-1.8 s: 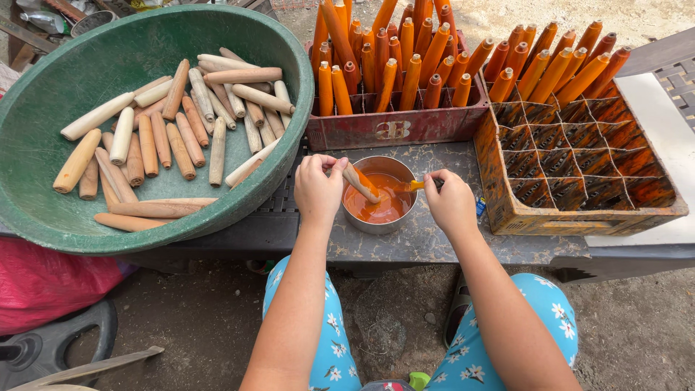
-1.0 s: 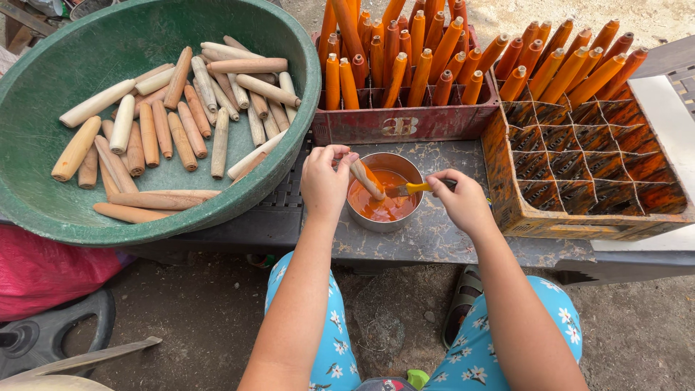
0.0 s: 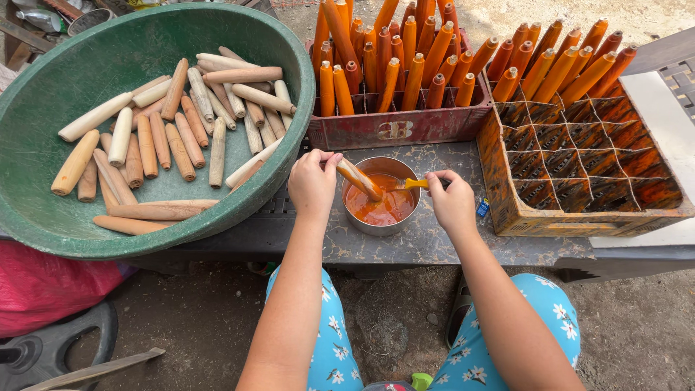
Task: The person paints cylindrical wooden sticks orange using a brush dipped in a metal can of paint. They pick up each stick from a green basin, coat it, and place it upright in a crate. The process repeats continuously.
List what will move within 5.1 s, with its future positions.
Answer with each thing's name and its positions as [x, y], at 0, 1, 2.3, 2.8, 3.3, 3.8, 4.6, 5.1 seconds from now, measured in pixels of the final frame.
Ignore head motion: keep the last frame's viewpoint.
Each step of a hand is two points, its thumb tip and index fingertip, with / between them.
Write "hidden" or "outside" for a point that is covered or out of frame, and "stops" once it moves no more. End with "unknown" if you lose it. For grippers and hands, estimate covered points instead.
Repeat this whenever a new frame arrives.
yellow-handled paintbrush: [415, 184] [402, 177] [404, 175] [402, 194] [415, 169] [406, 171] stops
left hand: [340, 155]/[331, 163] [354, 157]/[347, 158] stops
right hand: [429, 175]/[428, 178] [429, 171]/[422, 173] [441, 168]/[431, 170] [405, 201]/[408, 197] [458, 164]/[446, 166] [446, 168]/[436, 170] [433, 172]/[426, 174] [434, 172]/[427, 174]

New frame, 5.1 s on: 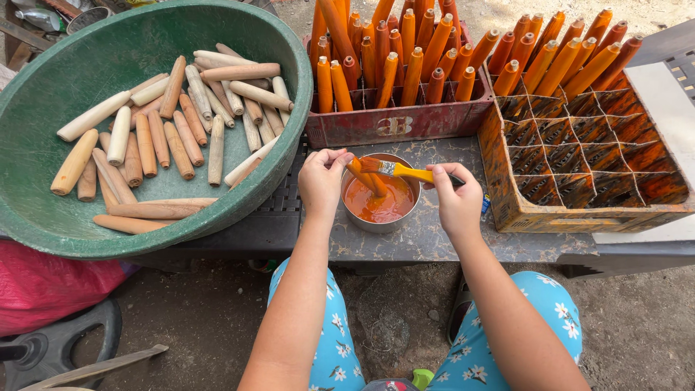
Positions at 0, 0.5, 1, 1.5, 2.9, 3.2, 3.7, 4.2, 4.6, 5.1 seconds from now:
yellow-handled paintbrush: [403, 171] [416, 159] [407, 167] [413, 171] [402, 190] [417, 165] [407, 169] [406, 195] [406, 178] [409, 185]
left hand: [349, 156]/[343, 154] [351, 155]/[341, 138] [352, 157]/[341, 138] [352, 157]/[342, 136] [347, 157]/[342, 140] [350, 159]/[352, 137] [349, 158]/[353, 136] [340, 159]/[332, 147] [343, 159]/[334, 151] [339, 159]/[328, 148]
right hand: [435, 170]/[427, 171] [459, 157]/[449, 161] [444, 164]/[437, 168] [446, 165]/[439, 168] [425, 188]/[424, 186] [458, 166]/[449, 169] [443, 168]/[437, 171] [420, 183]/[423, 187] [429, 176]/[426, 178] [424, 185]/[427, 186]

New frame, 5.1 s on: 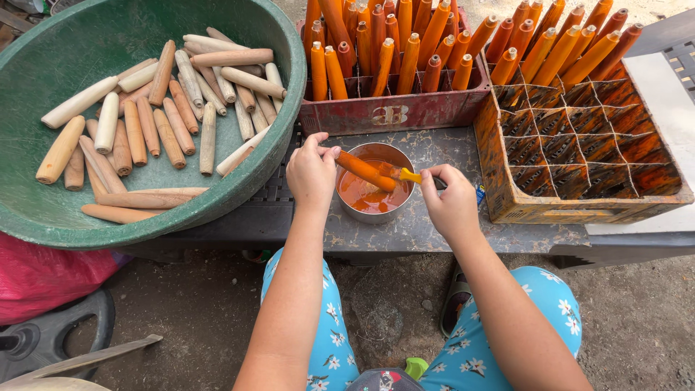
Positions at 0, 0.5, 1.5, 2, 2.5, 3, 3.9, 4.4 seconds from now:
yellow-handled paintbrush: [407, 175] [402, 177] [395, 169] [408, 175] [401, 172] [408, 175] [358, 195] [416, 170]
tapered wooden stick, tan under orange paint: [365, 172] [363, 168] [360, 156] [361, 165] [361, 165] [355, 165] [334, 159] [357, 169]
left hand: [337, 149]/[325, 137] [338, 150]/[330, 136] [336, 148]/[322, 128] [336, 155]/[341, 122] [333, 154]/[334, 114] [327, 152]/[318, 119] [323, 148]/[310, 109] [343, 150]/[331, 117]
right hand: [423, 175]/[425, 176] [422, 170]/[423, 171] [411, 169]/[412, 169] [413, 174]/[419, 174] [414, 165]/[418, 168] [423, 164]/[425, 168] [367, 211]/[368, 201] [443, 156]/[438, 160]

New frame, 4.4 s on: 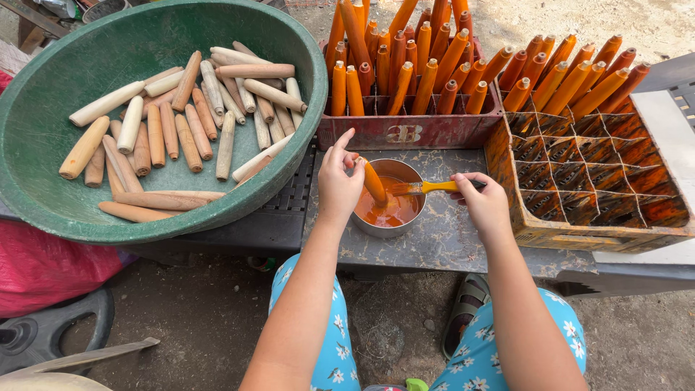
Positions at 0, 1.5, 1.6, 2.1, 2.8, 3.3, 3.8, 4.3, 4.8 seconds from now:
yellow-handled paintbrush: [429, 187] [406, 191] [409, 197] [419, 204] [432, 186] [420, 184] [420, 200] stops
tapered wooden stick, tan under orange paint: [372, 181] [368, 185] [367, 186] [375, 185] [349, 181] [336, 182] [338, 180] [343, 180] [388, 125]
left hand: [360, 162]/[351, 130] [343, 164]/[326, 123] [342, 166]/[324, 126] [358, 169]/[359, 149] [303, 178]/[300, 173] [291, 185]/[287, 183] [292, 186]/[287, 180] [310, 164]/[296, 162] [392, 89]/[387, 77]
right hand: [457, 175]/[451, 178] [438, 185]/[430, 190] [437, 188]/[432, 193] [433, 193]/[438, 196] [449, 182]/[452, 183] [440, 189]/[439, 184] [431, 199]/[433, 195] [433, 204]/[434, 199] [435, 206]/[436, 202]

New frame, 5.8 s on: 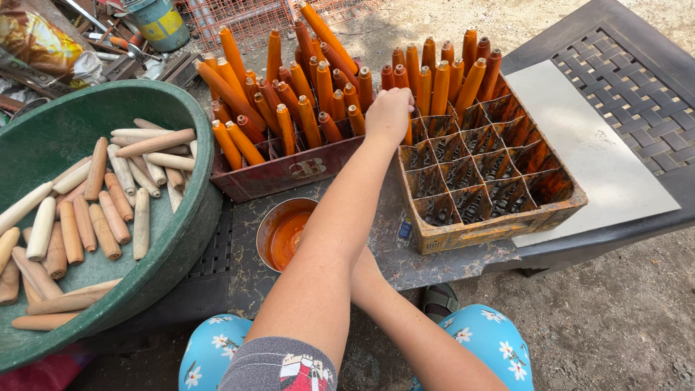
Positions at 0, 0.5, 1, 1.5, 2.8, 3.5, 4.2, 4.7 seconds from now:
yellow-handled paintbrush: [305, 243] [303, 242] [314, 231] [299, 230] [290, 222] [315, 233] [301, 258] [284, 221]
left hand: [407, 105]/[409, 104] [258, 130]/[269, 119] [59, 228]/[57, 217] [143, 218]/[141, 213] [232, 189]/[214, 189] [229, 193]/[216, 182] [233, 196]/[207, 183] [226, 193]/[228, 194]
right hand: [308, 260]/[318, 240] [312, 247]/[315, 237] [321, 233]/[326, 224] [307, 237]/[311, 226] [297, 238]/[299, 228] [323, 229]/[326, 225] [297, 242]/[308, 243] [289, 225]/[294, 219]

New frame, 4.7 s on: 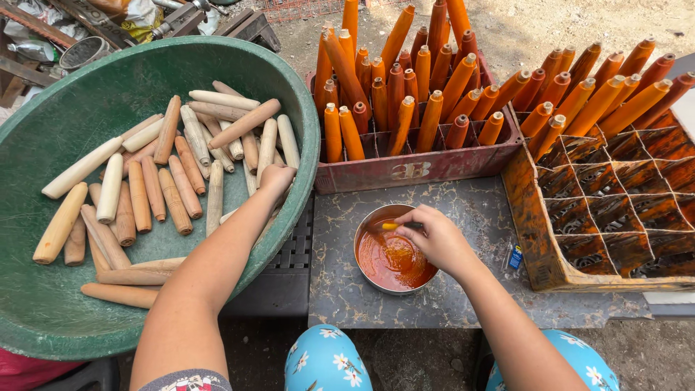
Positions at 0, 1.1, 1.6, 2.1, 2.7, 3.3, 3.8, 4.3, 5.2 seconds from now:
yellow-handled paintbrush: [390, 226] [432, 255] [440, 230] [428, 240] [417, 236] [430, 248] [441, 238] [430, 239] [391, 291]
tapered cream-white wooden stick: hidden [347, 215] [370, 249] [364, 245] [372, 247] [373, 247] [374, 246] [369, 246] [356, 239]
left hand: [296, 173]/[296, 173] [329, 230]/[313, 211] [351, 248]/[345, 236] [334, 242]/[331, 229] [342, 246]/[336, 236] [342, 246]/[337, 236] [343, 244]/[340, 233] [337, 245]/[341, 234] [333, 232]/[337, 225]
right hand: [398, 232]/[400, 225] [445, 251]/[444, 245] [485, 218]/[476, 219] [449, 229]/[453, 231] [455, 229]/[448, 229] [436, 238]/[443, 240] [459, 227]/[460, 230] [455, 228]/[453, 229] [403, 294]/[399, 283]

